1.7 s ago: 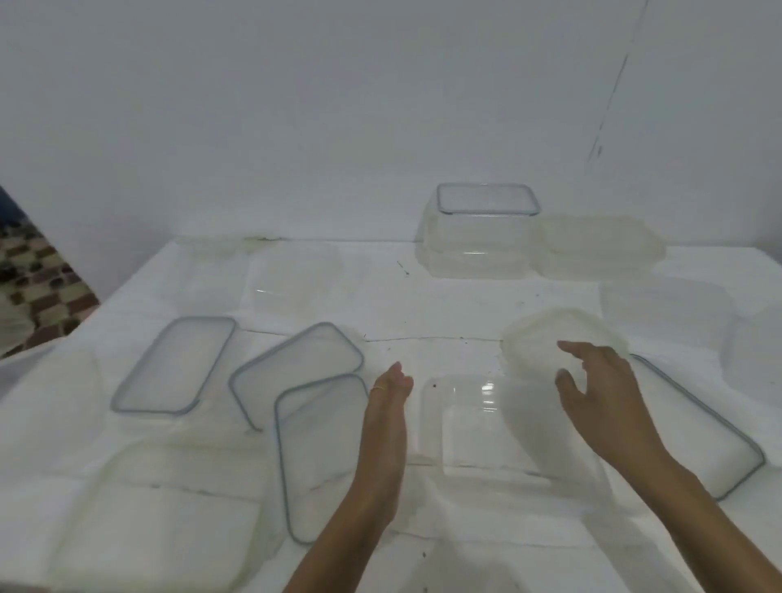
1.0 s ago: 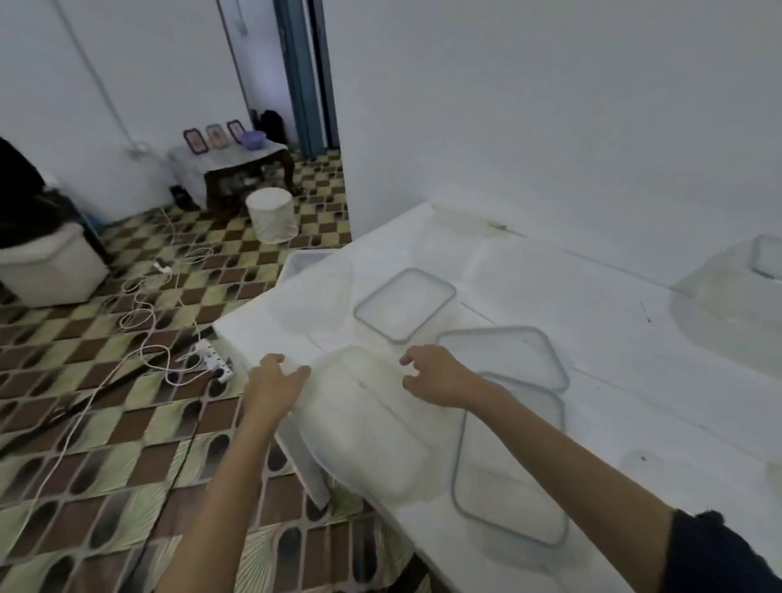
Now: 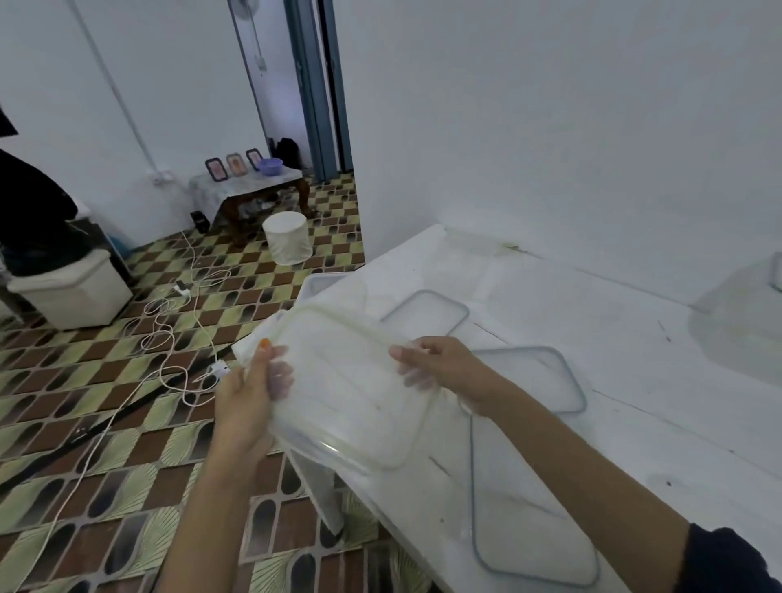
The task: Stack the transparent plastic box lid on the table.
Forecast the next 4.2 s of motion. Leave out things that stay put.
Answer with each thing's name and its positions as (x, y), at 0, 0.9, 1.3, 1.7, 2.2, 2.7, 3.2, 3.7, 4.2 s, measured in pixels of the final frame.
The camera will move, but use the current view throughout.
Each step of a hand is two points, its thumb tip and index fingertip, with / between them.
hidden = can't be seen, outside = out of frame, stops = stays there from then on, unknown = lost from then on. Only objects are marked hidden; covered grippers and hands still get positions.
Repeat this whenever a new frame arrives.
large yellow-rimmed clear lid: (348, 386) outside outside outside outside outside outside outside outside
large clear plastic box: outside outside outside outside outside outside outside outside (753, 587)
left hand: (269, 342)/(288, 347) (695, 387)/(674, 421) (709, 465)/(707, 479) (702, 480)/(704, 485) (703, 477)/(705, 478) outside outside outside (729, 559)/(722, 507)
right hand: (391, 350)/(396, 363) outside outside outside outside outside outside outside outside

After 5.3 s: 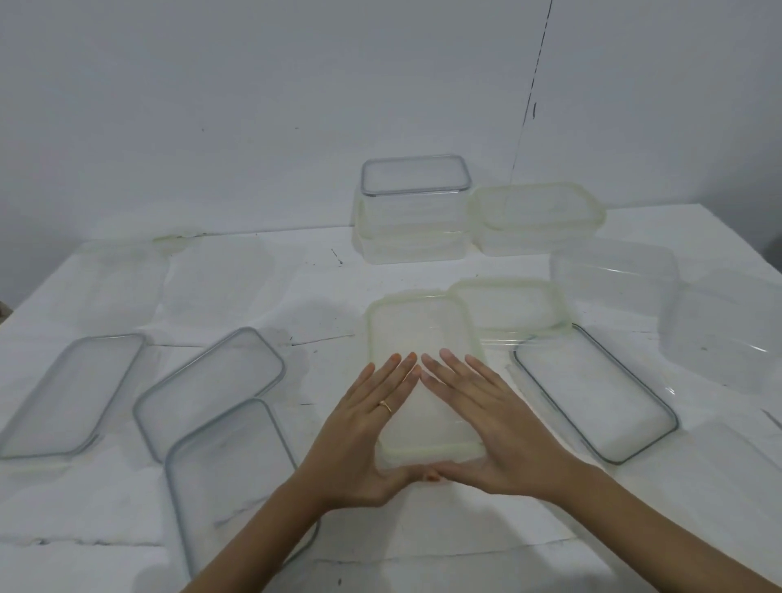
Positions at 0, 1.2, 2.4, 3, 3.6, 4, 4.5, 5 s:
large yellow-rimmed clear lid: (424, 377) (423, 364) (427, 369) (439, 364) (446, 356) (452, 326) (553, 194) (560, 172)
large clear plastic box: (424, 399) (422, 390) (425, 389) (437, 382) (443, 377) (447, 348) (540, 232) (551, 204)
left hand: (442, 460)/(419, 365) (424, 427)/(406, 346) (453, 453)/(433, 372) (458, 443)/(443, 368) (380, 310)/(360, 292) (374, 292)/(378, 294) (481, 193)/(451, 180) (516, 177)/(503, 191)
right hand: (421, 458)/(422, 368) (439, 432)/(432, 344) (441, 434)/(425, 360) (453, 443)/(442, 360) (528, 382)/(537, 346) (509, 348)/(547, 297) (634, 192)/(656, 159) (616, 175)/(623, 162)

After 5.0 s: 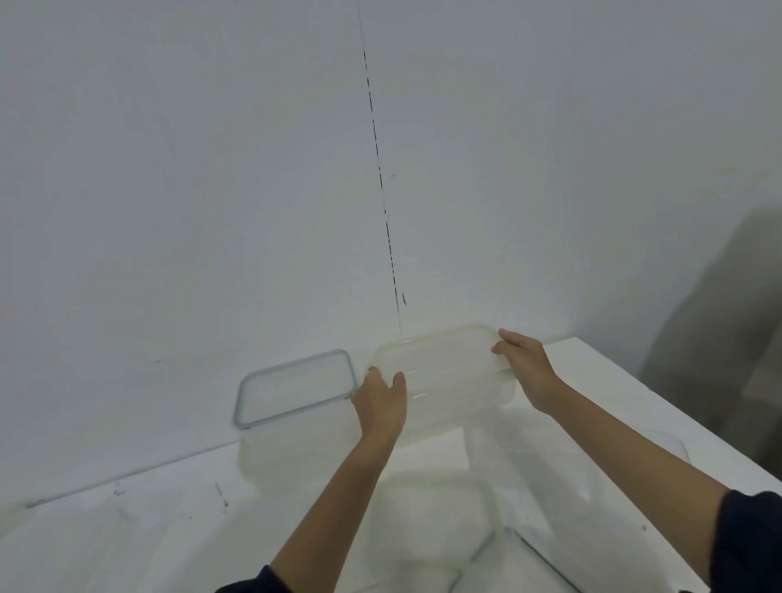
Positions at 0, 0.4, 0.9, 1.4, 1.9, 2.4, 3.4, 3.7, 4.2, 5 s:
large clear plastic box: (442, 390) (430, 376) (430, 376) (431, 385) stops
small clear plastic box: (525, 449) (525, 449) (525, 449) (525, 449) (525, 430) (430, 546) outside stops
small yellow-rimmed clear lid: (431, 520) (431, 520) (431, 520) (431, 520) (431, 520) (431, 520) (431, 520) (431, 520) (432, 510) outside
left hand: (398, 375)/(392, 386) (401, 368)/(380, 355) (402, 376)/(397, 357) (466, 423)/(466, 432) (479, 406)/(480, 411) (340, 506)/(356, 507) outside (344, 512)/(344, 520) (373, 502)/(364, 499) (239, 586)/outside
right hand: (492, 350)/(495, 332) (475, 337)/(480, 321) (473, 321)/(474, 328) (581, 406)/(581, 408) (574, 383)/(565, 389) (519, 480)/(502, 493) outside/(446, 571) (512, 494)/(508, 487) (501, 499)/(503, 497) (409, 540)/(410, 550)

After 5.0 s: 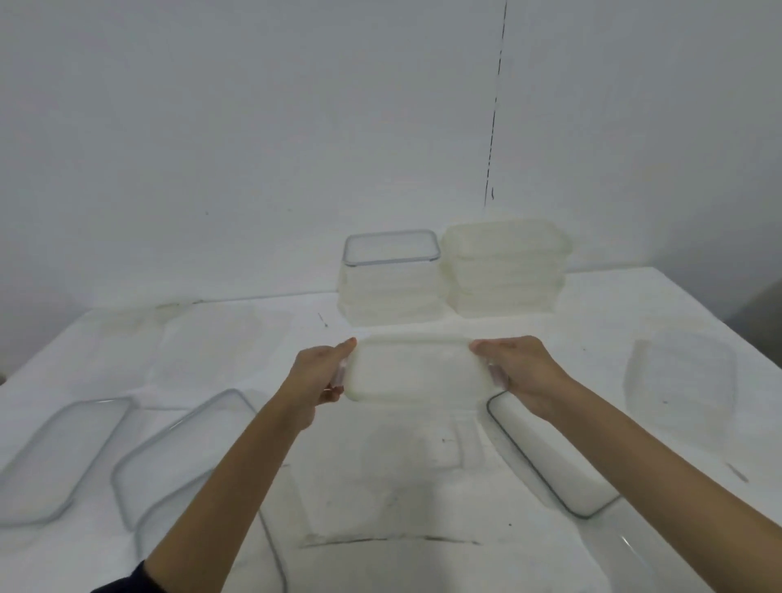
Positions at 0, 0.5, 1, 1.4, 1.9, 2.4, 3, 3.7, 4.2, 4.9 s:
small clear plastic box: (409, 446) (409, 446) (409, 446) (409, 446) (409, 446) (419, 428) (420, 432) (416, 423) (410, 422) (411, 418)
small yellow-rimmed clear lid: (418, 369) (408, 431) (407, 431) (403, 432) (405, 433) (416, 411) (417, 413) (414, 404) (409, 402) (410, 399)
left hand: (355, 339)/(354, 359) (337, 408)/(336, 413) (342, 403)/(351, 397) (404, 485)/(402, 395) (406, 475)/(397, 404) (415, 480)/(417, 407) (417, 483)/(408, 396) (413, 449)/(420, 409) (410, 450)/(397, 390) (417, 440)/(401, 382)
right hand: (472, 346)/(470, 354) (456, 389)/(453, 388) (467, 395)/(460, 391) (409, 492)/(400, 393) (409, 477)/(404, 405) (441, 409)/(411, 377) (412, 476)/(404, 402) (503, 427)/(439, 393) (421, 447)/(407, 392) (423, 436)/(415, 386)

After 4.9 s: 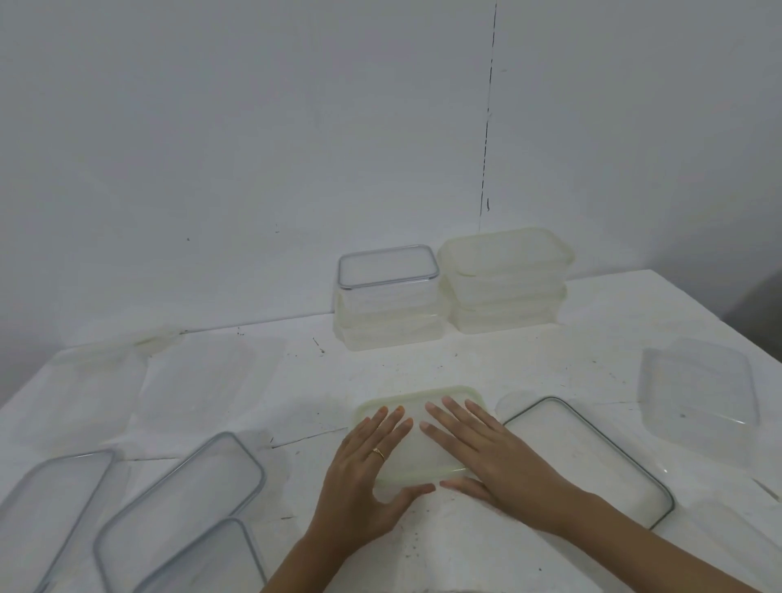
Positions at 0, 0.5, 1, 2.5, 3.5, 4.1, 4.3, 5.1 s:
small clear plastic box: (420, 450) (436, 459) (434, 460) (414, 345) (385, 263) (382, 252) stops
small yellow-rimmed clear lid: (420, 434) (436, 442) (434, 444) (413, 322) (382, 236) (380, 230) stops
left hand: (432, 481)/(409, 417) (454, 525)/(444, 449) (443, 516)/(421, 439) (339, 326)/(342, 316) (327, 235)/(341, 250) (258, 345)/(285, 340) (162, 426)/(196, 412) outside
right hand: (438, 476)/(425, 420) (495, 448)/(443, 408) (441, 520)/(433, 437) (474, 339)/(473, 317) (416, 227)/(427, 219) (373, 346)/(359, 325) (309, 398)/(290, 401) (149, 370)/(129, 378)

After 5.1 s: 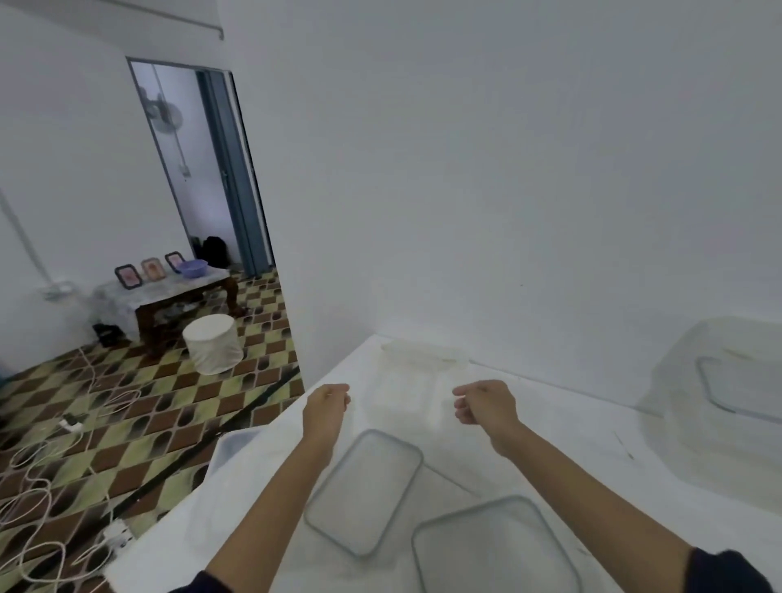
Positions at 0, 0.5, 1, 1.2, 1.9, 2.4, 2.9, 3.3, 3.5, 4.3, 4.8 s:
clear plastic box: (409, 388) (404, 388) (426, 407) (448, 427) outside outside outside outside stops
gray-rimmed clear lid: (495, 550) (495, 550) (495, 550) (495, 550) (495, 550) (495, 550) (495, 550) (495, 550) (495, 550) (513, 545) (615, 502)
left hand: (345, 390)/(350, 392) (372, 371)/(378, 379) (383, 373)/(387, 383) (400, 391)/(400, 391) outside outside outside outside outside/(591, 578) (432, 534)/(434, 533) (525, 453)/(521, 444)
right hand: (476, 399)/(457, 397) (429, 394)/(442, 377) (462, 397)/(461, 391) (486, 410)/(473, 403) outside outside outside outside outside (566, 504)/(581, 514) (718, 497)/(713, 505)

